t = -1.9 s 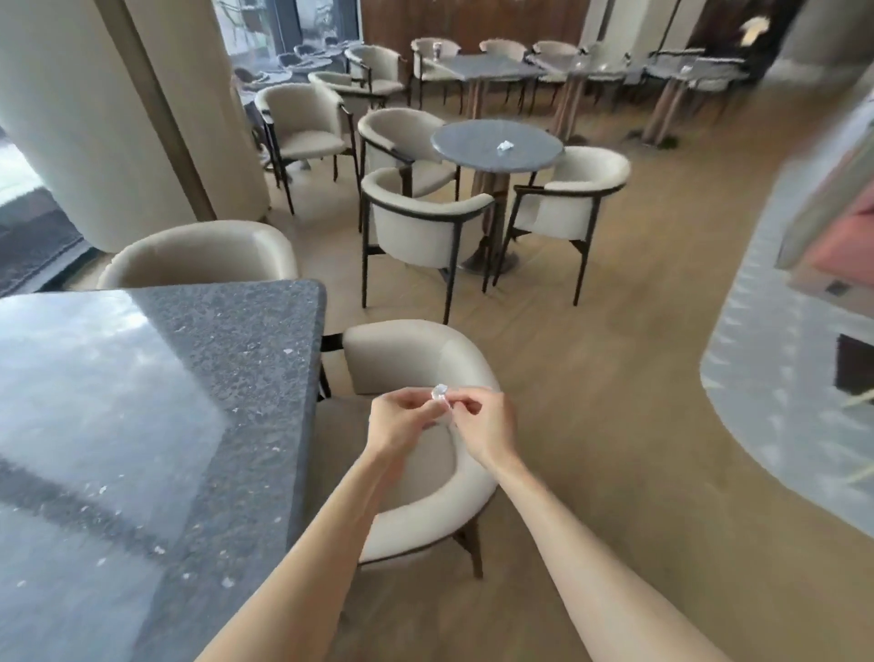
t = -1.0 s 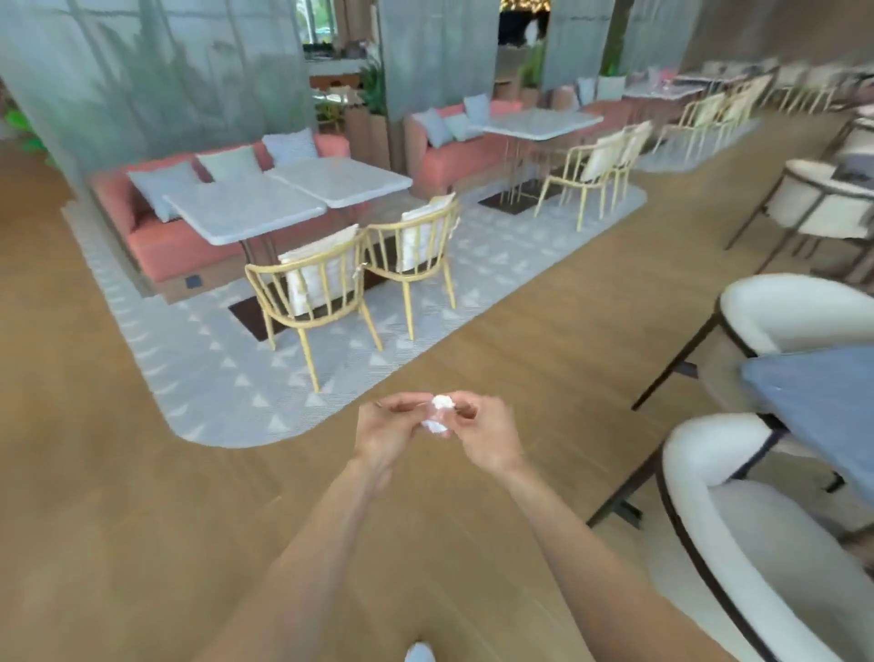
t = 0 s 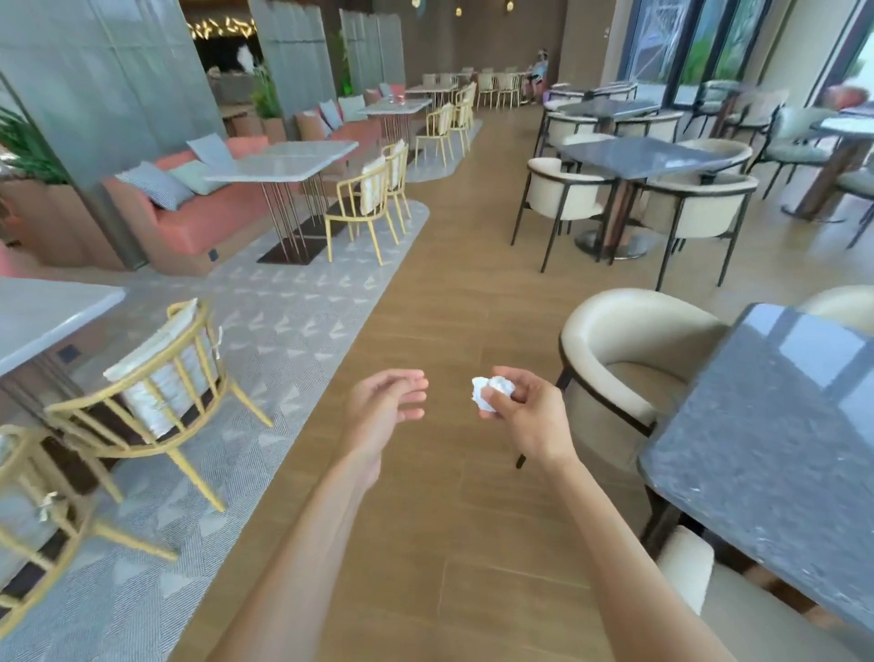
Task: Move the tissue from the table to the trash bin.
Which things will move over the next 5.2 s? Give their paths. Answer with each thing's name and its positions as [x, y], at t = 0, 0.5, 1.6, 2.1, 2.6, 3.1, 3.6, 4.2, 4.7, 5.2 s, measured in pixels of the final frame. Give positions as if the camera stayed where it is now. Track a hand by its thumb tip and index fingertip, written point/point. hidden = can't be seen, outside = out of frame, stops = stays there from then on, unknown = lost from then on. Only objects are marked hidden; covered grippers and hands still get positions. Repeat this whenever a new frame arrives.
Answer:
crumpled white tissue: [489, 392] [436, 283] [442, 150] [448, 129] [469, 119] [474, 100] [476, 82] [489, 70] [489, 68] [494, 64]
left hand: [411, 383]/[422, 381] [360, 269]/[366, 265] [414, 143]/[418, 139] [427, 121]/[430, 117] [452, 114]/[454, 112] [460, 100]/[462, 98] [464, 81]/[466, 79] [481, 70]/[482, 68] [482, 69]/[483, 67] [487, 63]/[489, 62]
right hand: [487, 389]/[493, 375] [435, 282]/[433, 281] [441, 149]/[441, 146] [447, 128]/[447, 126] [468, 119]/[468, 117] [474, 99]/[474, 98] [476, 80]/[475, 80] [489, 70]/[488, 69] [489, 67]/[489, 66] [494, 63]/[494, 63]

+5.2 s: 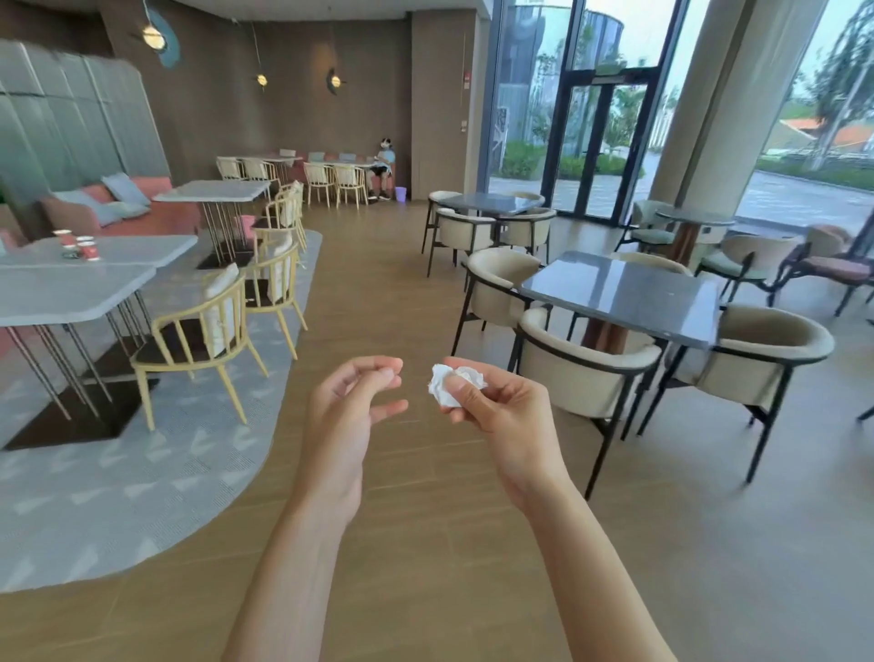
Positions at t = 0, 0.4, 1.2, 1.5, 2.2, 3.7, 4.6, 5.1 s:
crumpled white tissue: [453, 385] [438, 248] [395, 190] [393, 188] [378, 178] [384, 162] [369, 155] [357, 153]
left hand: [383, 375]/[401, 371] [401, 243]/[409, 241] [370, 188]/[375, 187] [372, 182]/[376, 181] [360, 174]/[362, 172] [368, 159]/[370, 157] [357, 153]/[359, 152] [346, 150]/[348, 150]
right hand: [452, 377]/[443, 369] [439, 243]/[433, 241] [394, 187]/[392, 187] [394, 185]/[391, 187] [379, 177]/[376, 176] [385, 162]/[383, 161] [370, 155]/[369, 154] [357, 153]/[356, 153]

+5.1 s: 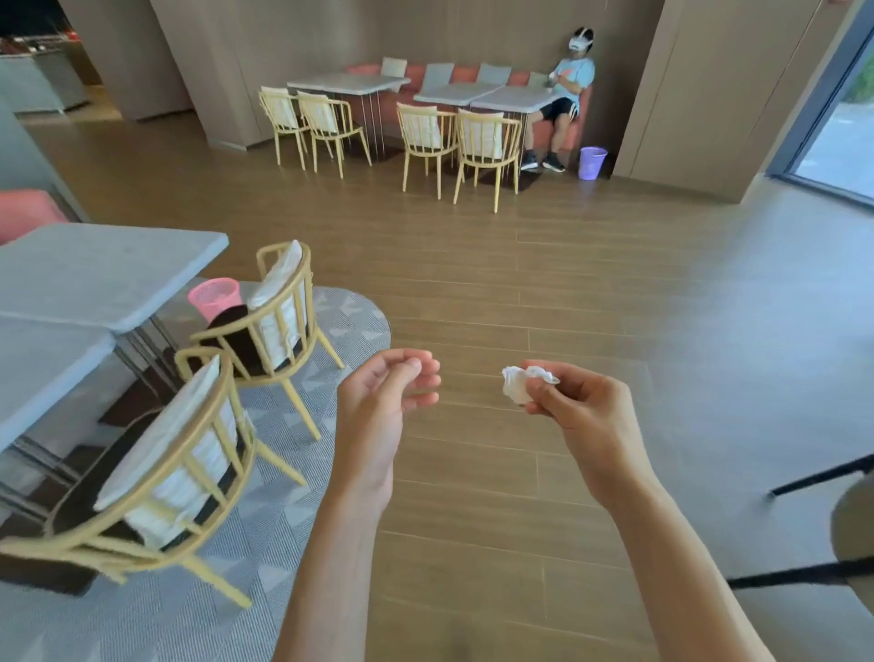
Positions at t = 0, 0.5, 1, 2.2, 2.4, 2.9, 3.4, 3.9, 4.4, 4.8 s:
crumpled white tissue: [526, 384] [490, 248] [466, 193] [345, 117] [320, 121] [260, 116] [199, 130] [174, 180] [189, 244] [209, 273]
left hand: [412, 369]/[430, 366] [438, 216]/[448, 211] [422, 162]/[429, 158] [324, 100]/[327, 98] [301, 104]/[303, 101] [243, 102]/[246, 99] [198, 111]/[198, 108] [180, 164]/[179, 163] [185, 219]/[179, 217] [204, 248]/[202, 253]
right hand: [531, 380]/[522, 370] [493, 226]/[488, 219] [466, 170]/[462, 165] [346, 101]/[342, 97] [320, 105]/[316, 103] [260, 102]/[256, 100] [202, 115]/[196, 113] [172, 160]/[167, 163] [183, 224]/[183, 226] [197, 252]/[194, 260]

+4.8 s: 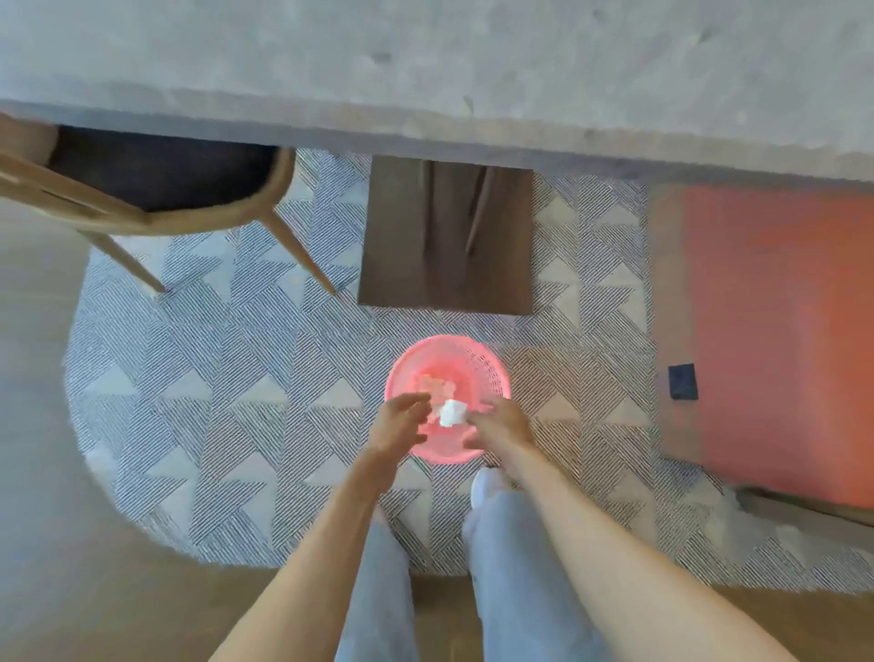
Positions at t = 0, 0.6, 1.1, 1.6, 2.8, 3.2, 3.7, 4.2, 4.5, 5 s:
crumpled white tissue: [452, 412] [429, 411] [429, 411] hidden hidden hidden hidden hidden hidden hidden
left hand: [422, 411]/[433, 404] [335, 331]/[353, 314] unknown
right hand: [468, 423]/[476, 402] [377, 313]/[365, 295] unknown

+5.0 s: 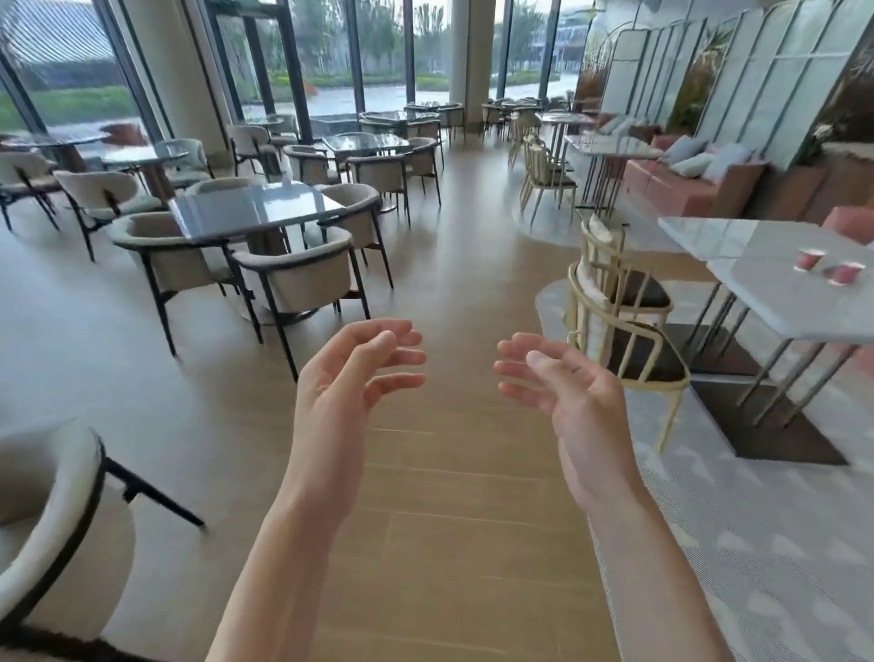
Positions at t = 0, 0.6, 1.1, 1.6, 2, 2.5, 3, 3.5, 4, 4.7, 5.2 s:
left hand: [388, 344]/[413, 339] [400, 184]/[411, 188] [426, 157]/[433, 161] [437, 130]/[440, 133] [443, 122]/[447, 123] [462, 112]/[465, 113] [468, 94]/[470, 95] [478, 78]/[481, 79] [481, 82]/[483, 84] stops
right hand: [533, 361]/[516, 347] [470, 204]/[462, 198] [478, 171]/[473, 167] [477, 137]/[472, 134] [470, 133]/[467, 131] [487, 122]/[484, 120] [486, 98]/[484, 98] [491, 78]/[489, 77] [494, 83]/[492, 82] stops

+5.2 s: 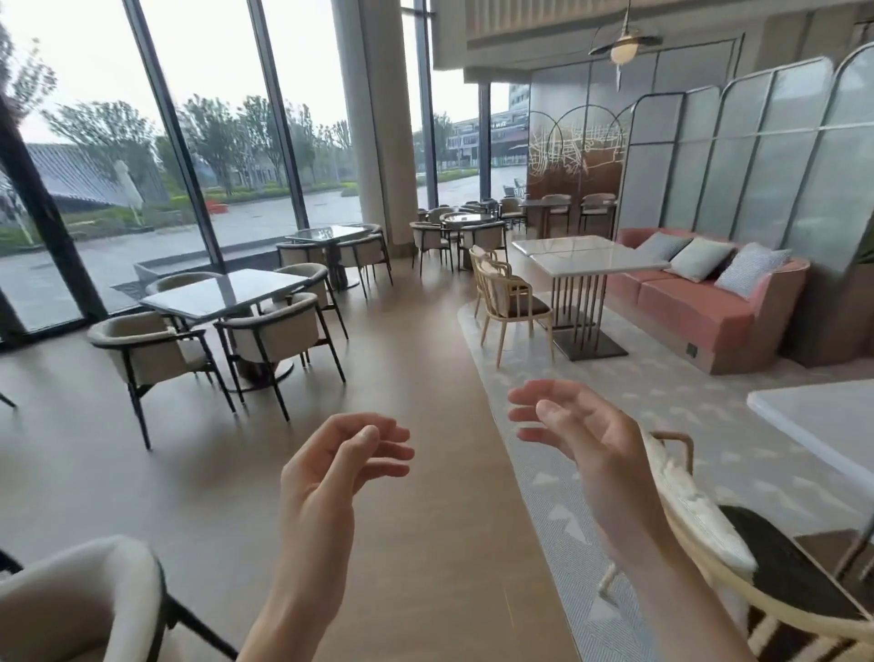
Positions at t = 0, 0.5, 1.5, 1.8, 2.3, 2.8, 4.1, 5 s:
left hand: [377, 432]/[399, 432] [398, 280]/[404, 285] [403, 213]/[407, 215] [405, 211]/[410, 211] [403, 202]/[407, 202] [406, 192]/[409, 193] [427, 176]/[430, 176] [451, 177]/[453, 177]
right hand: [542, 405]/[522, 395] [473, 283]/[463, 278] [433, 216]/[431, 217] [431, 213]/[429, 213] [431, 202]/[430, 202] [427, 197]/[426, 197] [438, 178]/[437, 178] [461, 176]/[460, 176]

